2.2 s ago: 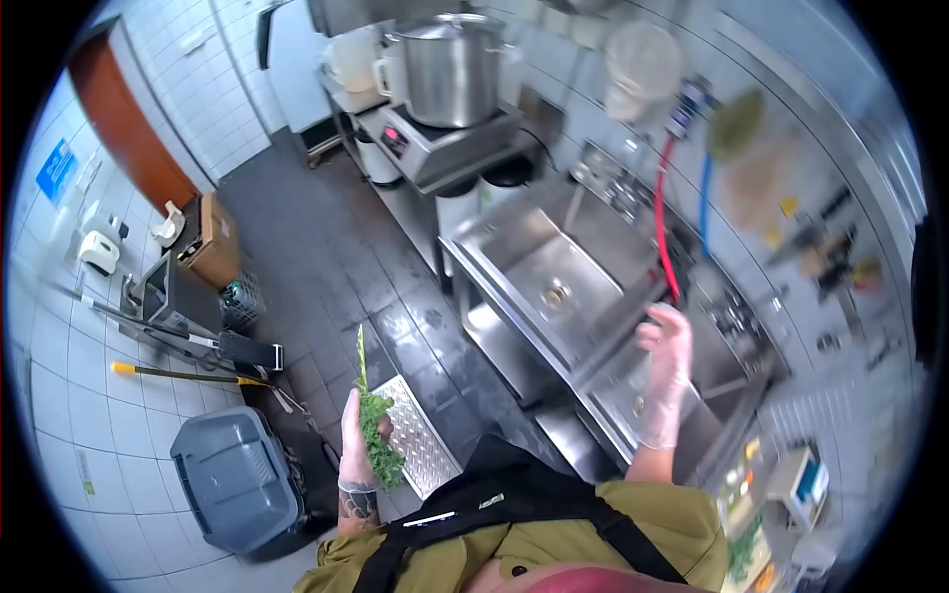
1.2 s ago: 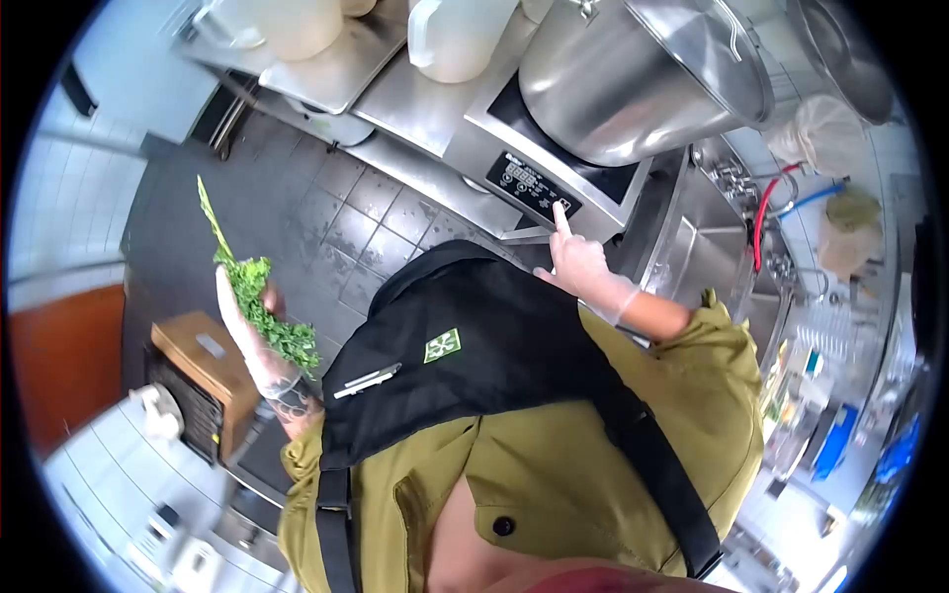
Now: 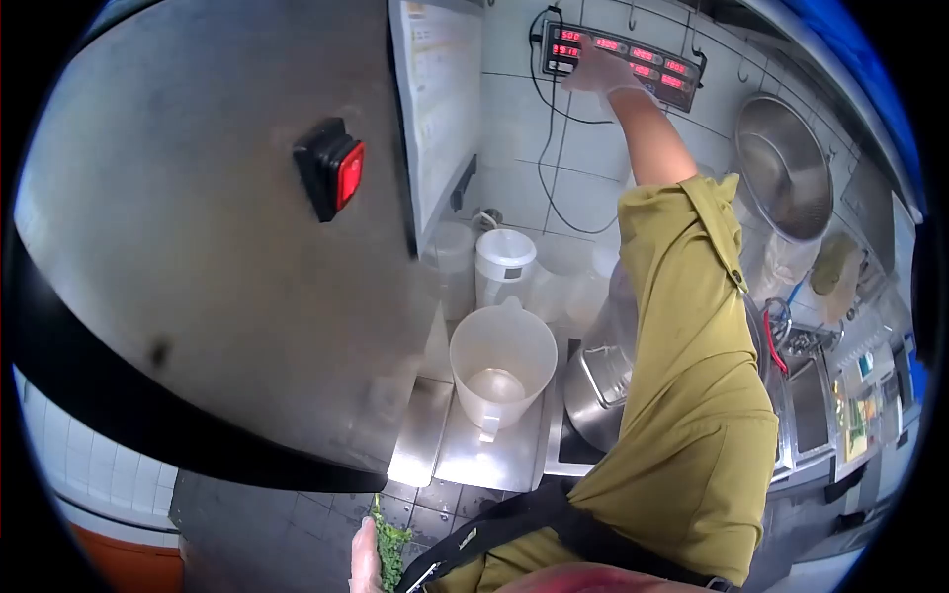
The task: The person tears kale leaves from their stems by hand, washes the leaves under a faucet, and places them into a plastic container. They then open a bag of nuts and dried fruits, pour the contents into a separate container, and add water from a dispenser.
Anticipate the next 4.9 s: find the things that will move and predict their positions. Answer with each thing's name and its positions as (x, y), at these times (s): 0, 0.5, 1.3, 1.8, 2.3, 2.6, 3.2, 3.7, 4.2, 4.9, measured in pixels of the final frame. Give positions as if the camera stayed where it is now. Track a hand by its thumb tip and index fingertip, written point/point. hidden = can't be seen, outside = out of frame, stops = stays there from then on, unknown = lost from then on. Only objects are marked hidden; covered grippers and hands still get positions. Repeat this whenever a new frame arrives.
curly kale leaf with long stem: (390, 546) (392, 570) outside (815, 580) hidden hidden (889, 432) (884, 429) (880, 425) (882, 416)
left hand: (368, 521)/(388, 526) (384, 547)/(394, 549) outside unknown
right hand: (573, 84)/(586, 38) (553, 91)/(564, 80) unknown

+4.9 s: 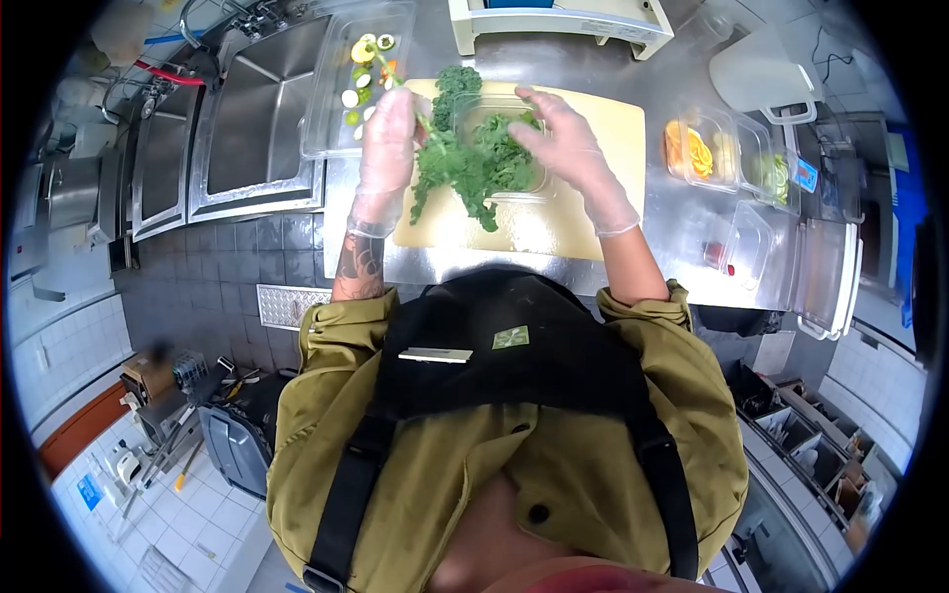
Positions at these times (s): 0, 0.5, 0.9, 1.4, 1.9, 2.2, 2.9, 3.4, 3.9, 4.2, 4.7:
curly kale leaf with long stem: (442, 154) (482, 151) (488, 148) (405, 150) (402, 165) (414, 164) (462, 144) (403, 140) (403, 126) (417, 117) (428, 130)
left hand: (406, 94)/(423, 104) (465, 99)/(470, 106) (460, 106)/(472, 117) (364, 116)/(386, 119) (354, 134)/(376, 136) (375, 130)/(394, 133) (456, 115)/(467, 137) (373, 106)/(392, 117) (384, 105)/(403, 113) (401, 96)/(420, 104) (408, 100)/(425, 113)
right hand: (511, 128)/(522, 91) (469, 151)/(480, 132) (518, 108)/(514, 127) (530, 96)/(543, 99) (484, 171)/(482, 139) (475, 153)/(486, 122) (459, 152)/(467, 162) (525, 100)/(514, 124) (520, 145)/(517, 132) (478, 157)/(478, 159) (482, 154)/(483, 187)

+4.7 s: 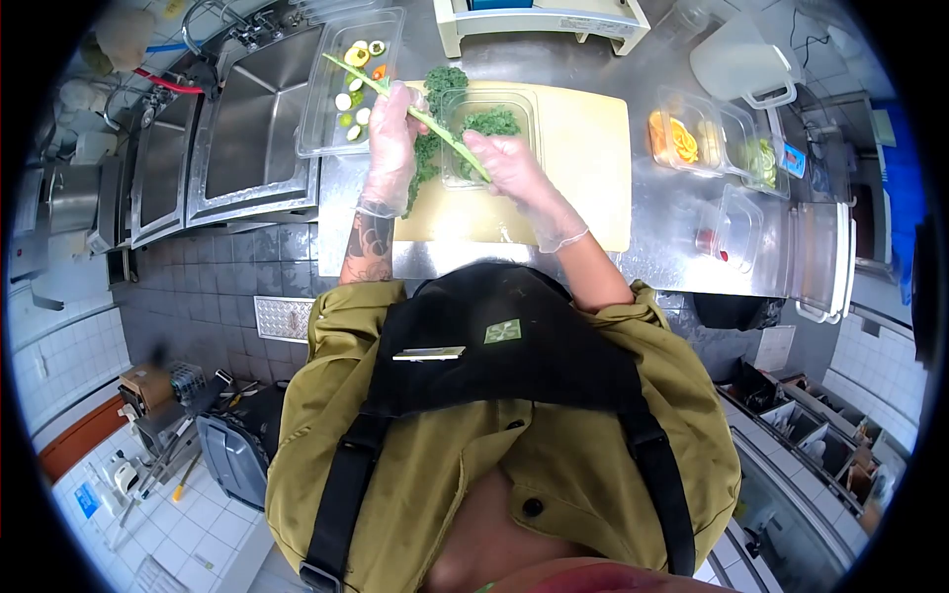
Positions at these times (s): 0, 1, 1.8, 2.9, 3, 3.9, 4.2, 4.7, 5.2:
curly kale leaf with long stem: (418, 116) (342, 93) (361, 98) stops
large dark green curly kale leaf: (433, 126) (433, 126) (427, 123) (476, 114) (481, 113) (291, 214) (188, 219) (179, 119) (203, 72)
chrome tap knob: hidden hidden hidden hidden hidden hidden hidden (206, 37) (236, 22)
left hand: (398, 86)/(414, 99) (343, 60)/(346, 84) (426, 162)/(402, 150) (404, 185)/(412, 147) (410, 186)/(420, 147) (277, 247)/(282, 235) (202, 213)/(210, 203) (198, 94)/(209, 94) (221, 60)/(234, 63)
right hand: (469, 135)/(471, 166) (525, 104)/(519, 114) (478, 187)/(469, 175) (527, 79)/(516, 78) (520, 84)/(512, 83) (299, 227)/(297, 216) (221, 198)/(224, 193) (202, 95)/(213, 89) (219, 51)/(243, 38)

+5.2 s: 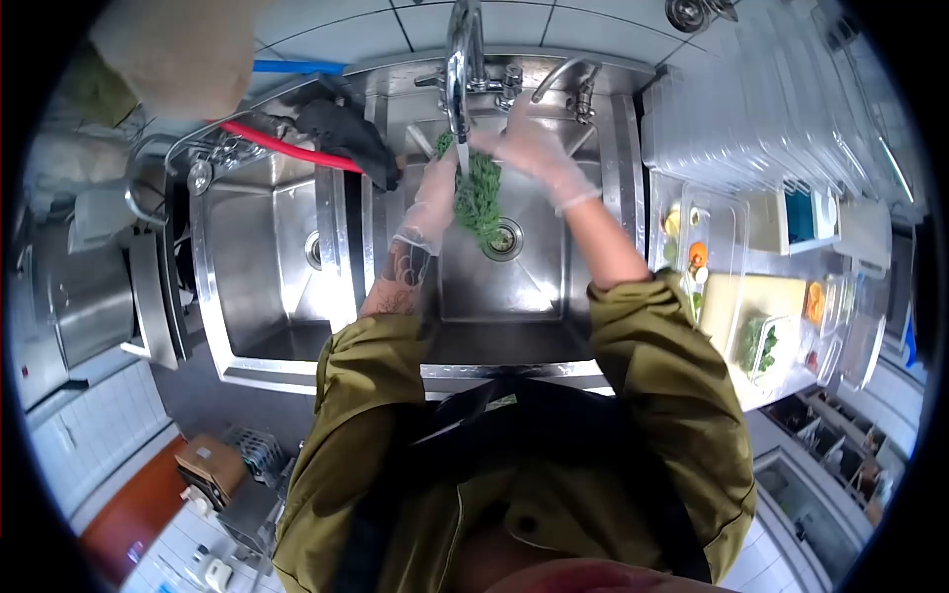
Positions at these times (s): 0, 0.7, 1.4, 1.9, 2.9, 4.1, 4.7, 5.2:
large dark green curly kale leaf: (477, 193) (478, 235) (457, 188) (473, 204) (476, 219) (419, 160) (497, 221) (532, 218)
left hand: (461, 147)/(473, 153) (463, 188)/(457, 185) (430, 157)/(435, 155) (466, 181)/(471, 177) (450, 174)/(450, 168) (448, 161)/(460, 135) (480, 178)/(498, 183) (512, 173)/(546, 184)
right hand: (475, 135)/(504, 114) (463, 199)/(487, 196) (478, 144)/(463, 148) (468, 186)/(465, 177) (525, 271)/(527, 256) (496, 212)/(504, 181) (541, 276)/(561, 259) (572, 112)/(581, 115)

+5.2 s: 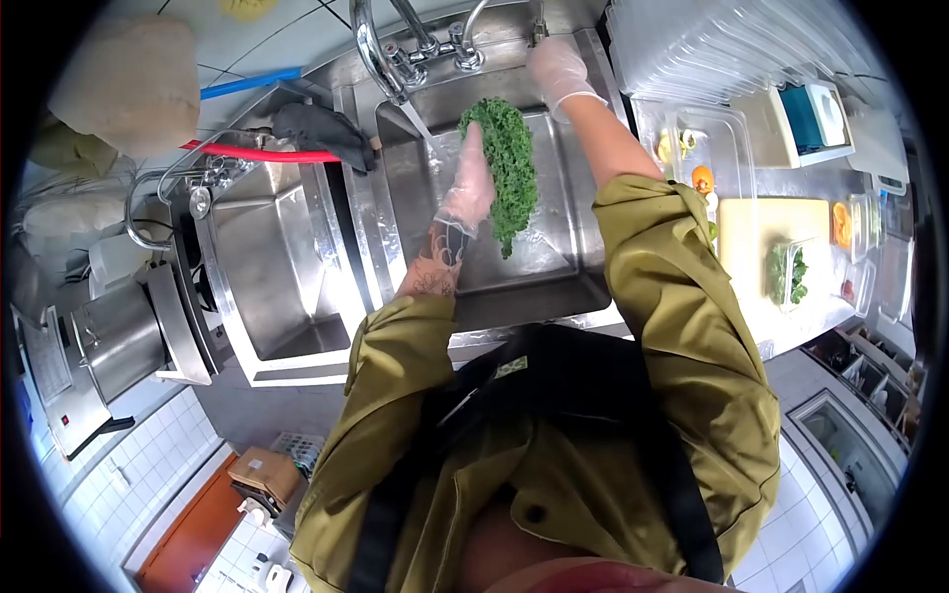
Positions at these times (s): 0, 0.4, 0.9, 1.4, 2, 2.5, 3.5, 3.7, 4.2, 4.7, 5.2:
large dark green curly kale leaf: (506, 166) (507, 188) (482, 172) (473, 188) (465, 184) (458, 156) (469, 177) (469, 177) (447, 153) (457, 136) (402, 114)
left hand: (474, 125)/(514, 129) (479, 146)/(517, 149) (451, 141)/(471, 143) (421, 140)/(431, 152) (449, 141)/(447, 145) (442, 144)/(442, 146) (456, 158)/(451, 152) (445, 162)/(453, 164) (454, 156)/(450, 155) (445, 145)/(438, 140) (431, 135)/(420, 126)
right hand: (529, 55)/(542, 57) (464, 59)/(502, 45) (463, 56)/(484, 36) (482, 145)/(481, 148) (457, 176)/(451, 168) (464, 143)/(457, 137) (465, 141)/(464, 141) (474, 135)/(467, 140) (464, 162)/(467, 154) (477, 138)/(478, 128) (432, 115)/(432, 99)

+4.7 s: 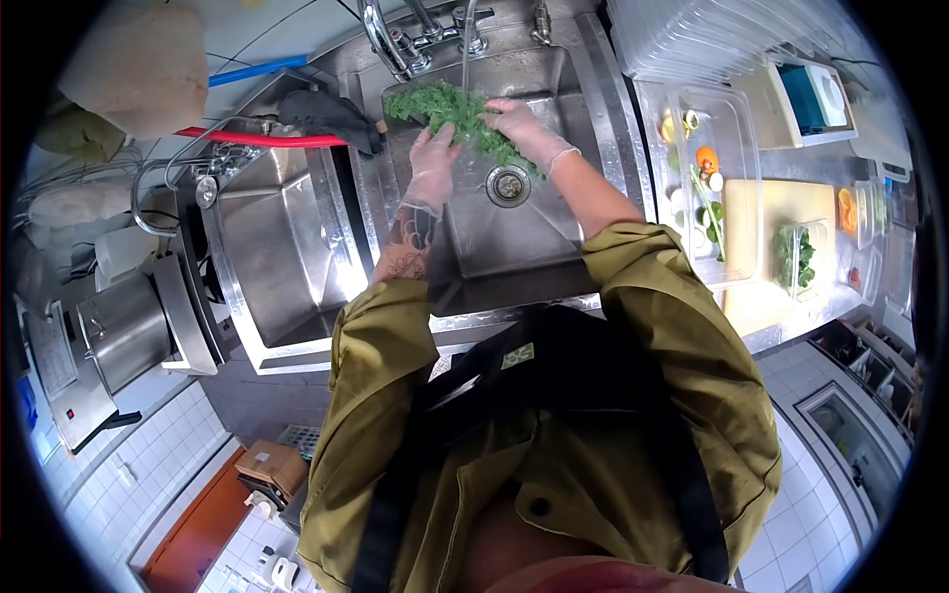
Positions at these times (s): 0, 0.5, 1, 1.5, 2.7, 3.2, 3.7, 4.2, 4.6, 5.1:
large dark green curly kale leaf: (461, 117) (406, 96) (371, 100) (420, 107) (479, 88) (440, 131) (458, 161) (439, 183) (469, 151) (485, 188)
left hand: (449, 126)/(442, 121) (435, 116)/(424, 107) (399, 102)/(377, 100) (442, 118)/(429, 109) (453, 102)/(451, 93) (427, 142)/(423, 139) (429, 175)/(441, 175) (430, 195)/(429, 178) (421, 207)/(434, 185) (356, 341)/(372, 322)
right hand: (481, 119)/(482, 110) (436, 95)/(435, 82) (439, 81)/(422, 76) (465, 103)/(471, 87) (492, 81)/(489, 75) (469, 118)/(460, 119) (512, 38)/(544, 50) (508, 72)/(507, 101) (458, 179)/(460, 148) (500, 213)/(513, 188)

